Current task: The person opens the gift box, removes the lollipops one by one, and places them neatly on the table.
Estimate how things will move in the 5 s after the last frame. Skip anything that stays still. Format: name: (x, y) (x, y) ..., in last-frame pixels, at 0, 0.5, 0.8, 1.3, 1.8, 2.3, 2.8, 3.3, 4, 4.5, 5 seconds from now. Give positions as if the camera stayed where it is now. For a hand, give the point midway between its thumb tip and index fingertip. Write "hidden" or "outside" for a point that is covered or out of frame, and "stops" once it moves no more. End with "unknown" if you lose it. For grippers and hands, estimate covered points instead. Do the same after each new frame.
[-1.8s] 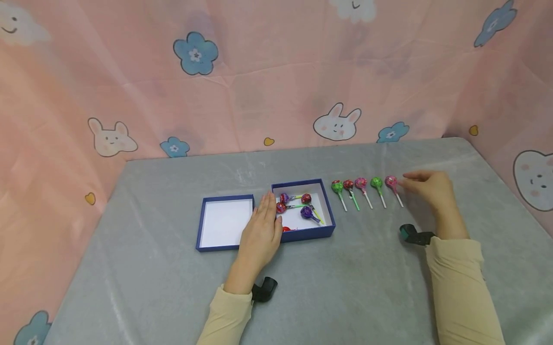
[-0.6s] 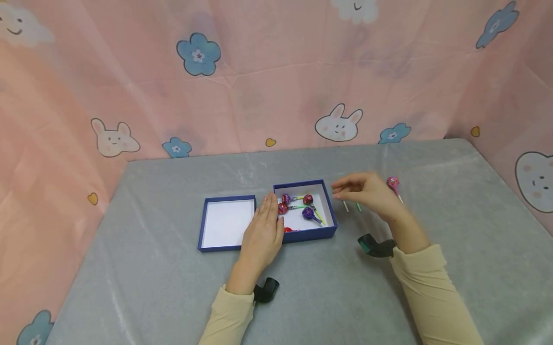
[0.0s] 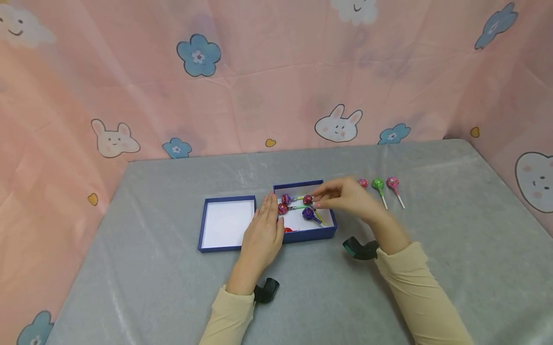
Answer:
red lollipop with white stick: (288, 230) (288, 230) (288, 230) (288, 230) (289, 231) (289, 227) (314, 221) (334, 222) (340, 225) (356, 215) (360, 214)
right hand: (321, 201) (306, 211) (301, 216) (298, 227) (300, 228) (300, 224) (325, 216) (347, 220) (352, 231) (365, 222) (371, 221)

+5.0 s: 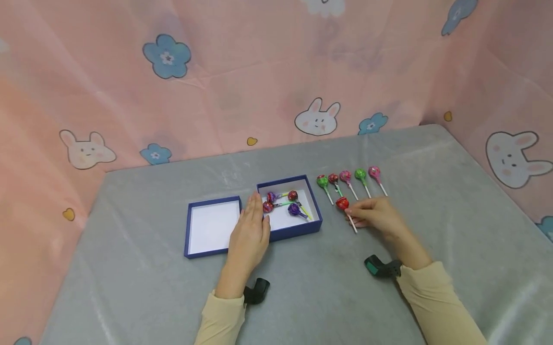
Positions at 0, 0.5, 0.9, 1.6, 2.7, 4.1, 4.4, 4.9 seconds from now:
right hand: (355, 212) (353, 214) (352, 215) (353, 214) (355, 212) (355, 214) (355, 211) (337, 204)

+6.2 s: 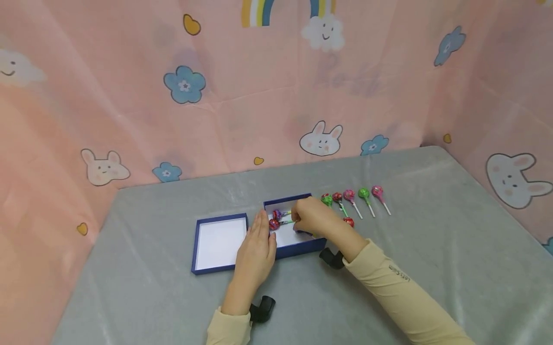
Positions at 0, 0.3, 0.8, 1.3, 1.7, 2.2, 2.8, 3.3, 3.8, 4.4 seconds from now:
purple lollipop with white stick: (298, 227) (298, 228) (292, 226) (300, 218) (310, 212) (339, 197) (361, 198) (362, 207) (358, 215) (359, 217)
right hand: (302, 225) (305, 226) (300, 230) (307, 220) (317, 213) (343, 199) (367, 198) (369, 208) (364, 216) (365, 218)

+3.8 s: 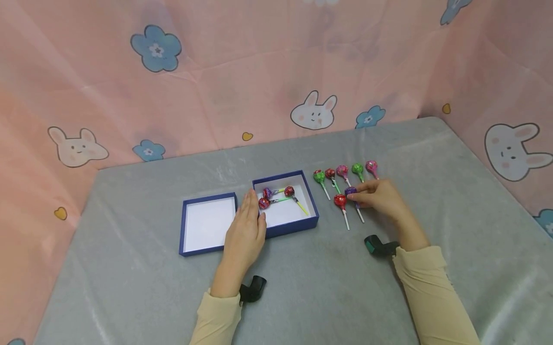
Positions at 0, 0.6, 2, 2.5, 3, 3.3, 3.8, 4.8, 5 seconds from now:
right hand: (358, 195) (358, 197) (363, 195) (362, 193) (353, 191) (336, 191) (304, 187) (275, 197) (275, 199)

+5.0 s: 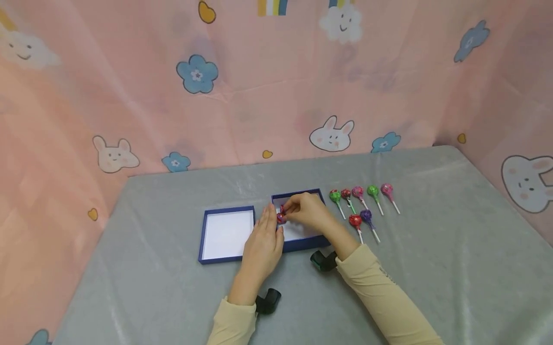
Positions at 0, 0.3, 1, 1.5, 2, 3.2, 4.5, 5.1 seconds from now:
dark pink lollipop with green stick: (282, 218) (282, 218) (282, 220) (282, 221) (283, 218) (315, 197) (382, 195) (381, 205)
right hand: (293, 213) (294, 214) (292, 220) (291, 223) (290, 219) (322, 196) (388, 193) (386, 203)

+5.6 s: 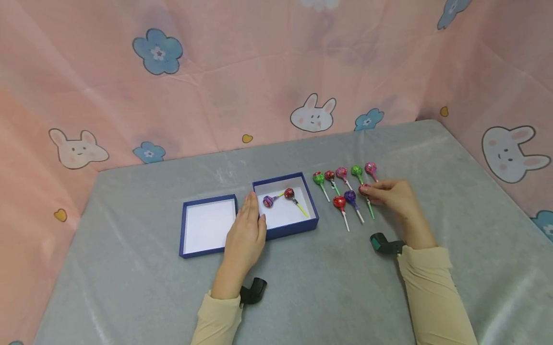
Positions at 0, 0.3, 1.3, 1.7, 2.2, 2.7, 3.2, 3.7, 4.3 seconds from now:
right hand: (371, 189) (371, 189) (368, 193) (368, 195) (368, 195) (373, 188) (366, 181) (333, 185) (297, 188)

